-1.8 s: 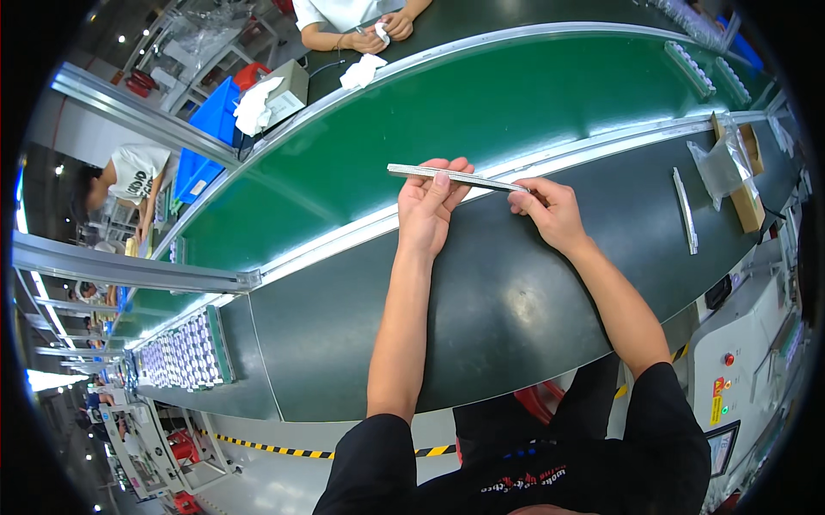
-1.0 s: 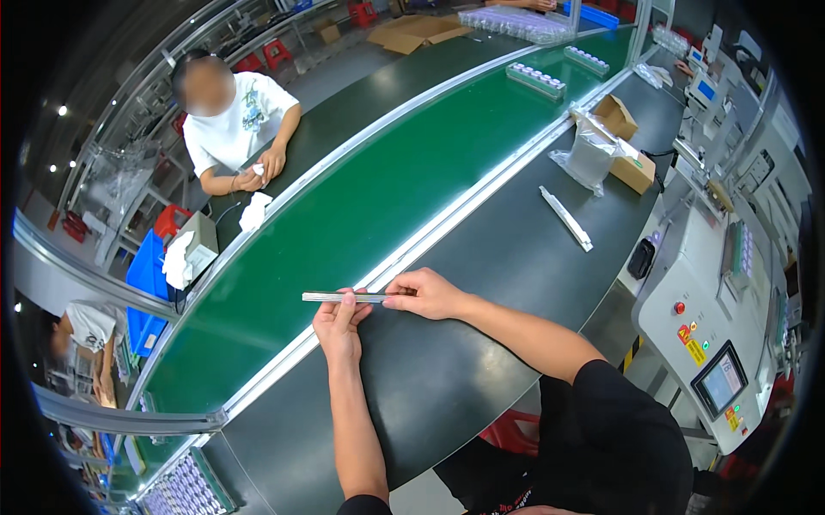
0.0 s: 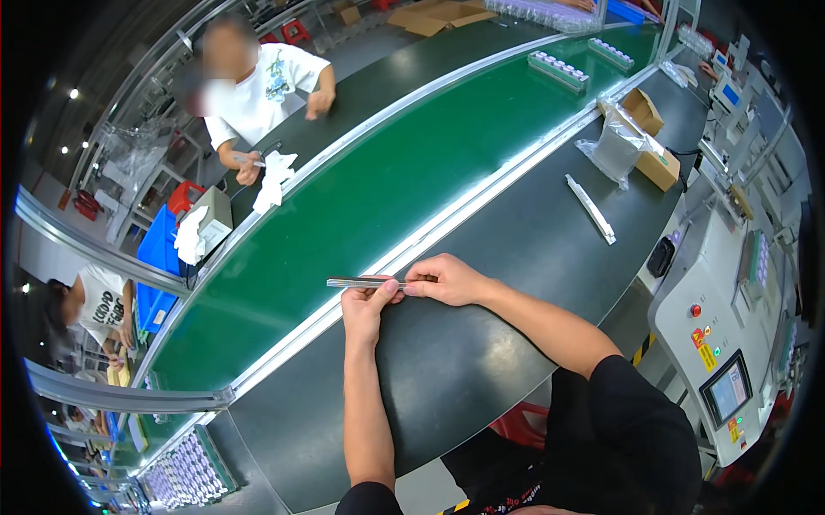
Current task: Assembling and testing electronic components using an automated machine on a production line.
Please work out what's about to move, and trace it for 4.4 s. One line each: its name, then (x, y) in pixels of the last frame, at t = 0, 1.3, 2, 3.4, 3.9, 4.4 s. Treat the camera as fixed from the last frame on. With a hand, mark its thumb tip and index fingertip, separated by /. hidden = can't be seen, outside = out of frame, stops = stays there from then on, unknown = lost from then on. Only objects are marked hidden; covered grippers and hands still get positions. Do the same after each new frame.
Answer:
bundle of thin metal strips: (378, 283) (369, 286) (367, 286) (369, 279) (379, 270) (402, 281)
left hand: (391, 282)/(390, 279) (379, 270)/(386, 273) (384, 274)/(389, 278) (375, 269)/(383, 267) (373, 269)/(379, 265) (362, 269)/(367, 264)
right hand: (409, 291)/(411, 291) (416, 290)/(409, 277) (415, 298)/(410, 288) (413, 289)/(409, 276) (409, 287)/(405, 275) (405, 295)/(402, 276)

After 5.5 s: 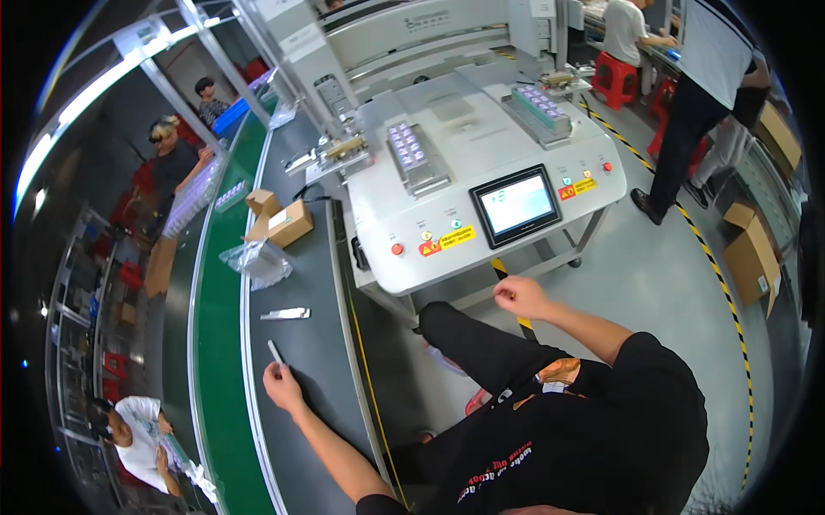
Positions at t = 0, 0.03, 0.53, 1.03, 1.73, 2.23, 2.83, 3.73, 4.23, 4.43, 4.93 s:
purple battery pack in green holder: (409, 152) (409, 152) (410, 149) (410, 183) (343, 473) (335, 457) (324, 461) (244, 514) hidden hidden hidden
left hand: (283, 367)/(276, 365) (283, 367)/(277, 365) (264, 373)/(264, 373) (259, 360)/(261, 361) (362, 491)/(330, 481) (350, 487)/(318, 478) (338, 493)/(328, 484) (256, 510)/outside (253, 413)/(246, 410) (364, 401)/(362, 402) (424, 407)/(420, 407)
right hand: (498, 299)/(499, 294) (498, 296)/(499, 291) (402, 167)/(418, 156) (428, 193)/(428, 192) (362, 463)/(340, 459) (330, 422)/(328, 416) (333, 427)/(334, 423) (362, 409)/(350, 407) (345, 393)/(339, 388) (448, 197)/(451, 177) (546, 129)/(554, 112)

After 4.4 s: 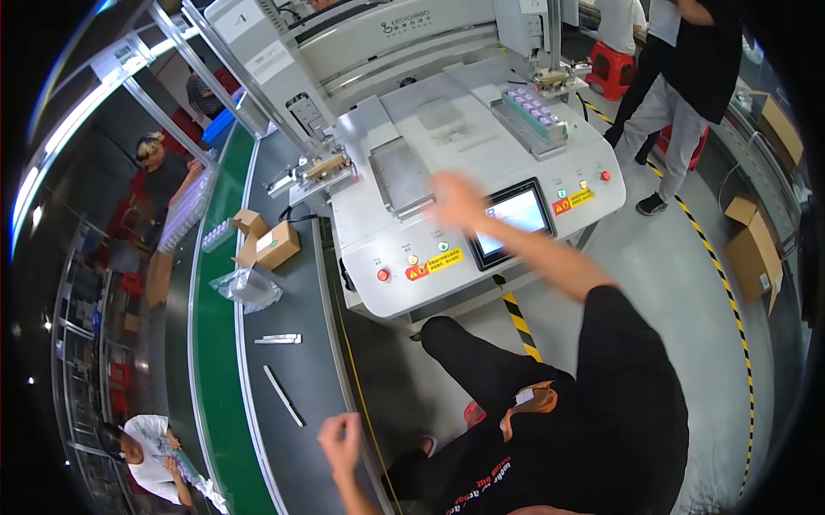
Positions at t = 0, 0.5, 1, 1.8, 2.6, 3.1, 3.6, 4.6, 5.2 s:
purple battery pack in green holder: (534, 115) (527, 112) (527, 115) (512, 125) outside outside outside (247, 511) outside
left hand: (353, 420)/(351, 421) (412, 423)/(409, 423) (410, 432)/(413, 429) (409, 439)/(412, 441) outside outside (360, 505)/(334, 507) (236, 486)/(229, 499) (291, 400)/(280, 393)
right hand: (427, 214)/(429, 192) (532, 132)/(540, 113) (528, 139)/(537, 123) (515, 140)/(524, 129) (360, 484)/(350, 463) (352, 482)/(319, 481) (334, 427)/(328, 419) (333, 445)/(334, 438) (333, 436)/(333, 432)

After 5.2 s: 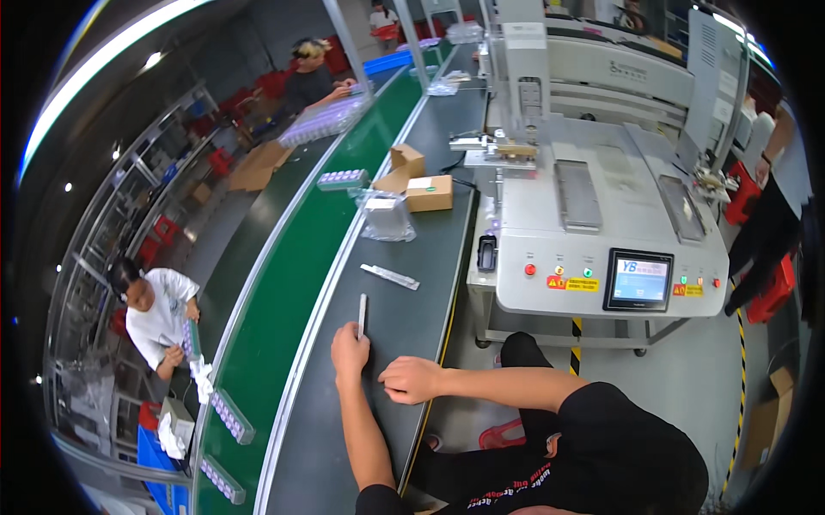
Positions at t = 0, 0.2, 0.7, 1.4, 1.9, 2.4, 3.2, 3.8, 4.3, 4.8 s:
bundle of thin metal strips: (361, 328) (363, 334) (348, 333) (342, 341) (320, 344) (349, 343) (360, 350) (355, 353) (365, 350) (371, 348)
left hand: (362, 338)/(354, 326) (364, 344)/(359, 338) (336, 338)/(334, 314) (332, 322)/(336, 345) (307, 323)/(316, 349) (308, 327)/(328, 329) (331, 328)/(354, 346) (327, 329)/(350, 344) (357, 328)/(366, 332) (370, 336)/(372, 326)
right hand: (390, 394)/(392, 390) (394, 390)/(396, 386) (382, 388)/(385, 383) (378, 389)/(381, 384) (374, 384)/(375, 375) (374, 366)/(380, 360) (393, 370)/(391, 359) (388, 370)/(389, 360) (393, 365)/(396, 357) (393, 362)/(398, 353)

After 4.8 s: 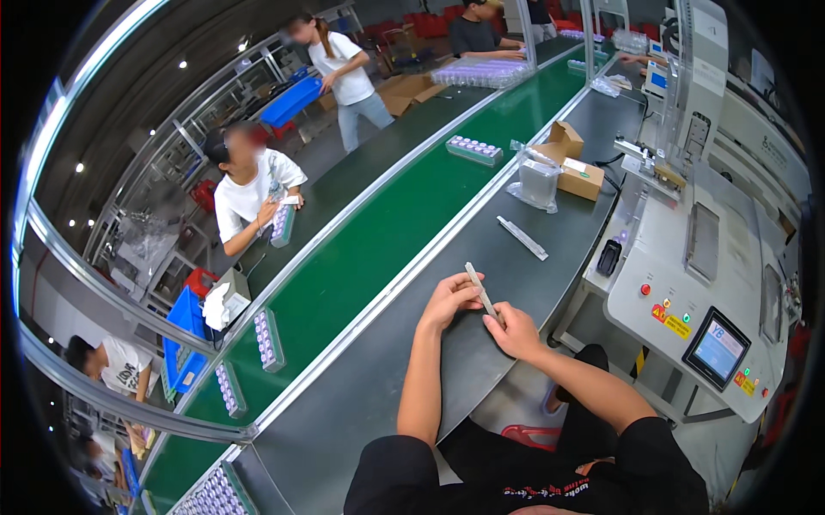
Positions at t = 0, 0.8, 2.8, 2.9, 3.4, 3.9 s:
bundle of thin metal strips: (485, 299) (491, 303) (442, 285) (455, 287) (469, 298) (432, 342)
left hand: (478, 288)/(481, 280) (486, 283)/(485, 280) (330, 272)/(331, 269) (346, 262)/(349, 260) (480, 299)/(477, 294) (450, 338)/(448, 333)
right hand: (487, 322)/(495, 315) (491, 315)/(499, 313) (478, 265)/(472, 273) (495, 270)/(489, 276) (502, 281)/(498, 283) (505, 286)/(506, 284)

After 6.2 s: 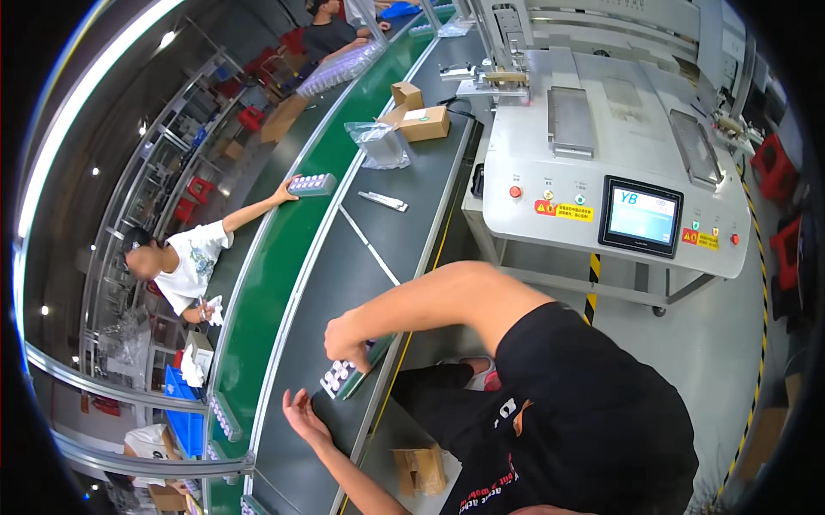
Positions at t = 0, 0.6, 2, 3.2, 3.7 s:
bundle of thin metal strips: (370, 246) (370, 246) (370, 246) (377, 247) (400, 260)
purple battery pack in green holder: (353, 367) (571, 108) stops
left hand: (306, 404)/(298, 389) (312, 402)/(320, 398) (320, 404)/(323, 403) (333, 345)/(335, 355) (368, 298)/(363, 291)
right hand: (370, 366)/(355, 353) (561, 108)/(582, 110) (580, 199)/(581, 151) (432, 290)/(424, 274) (445, 288)/(440, 298)

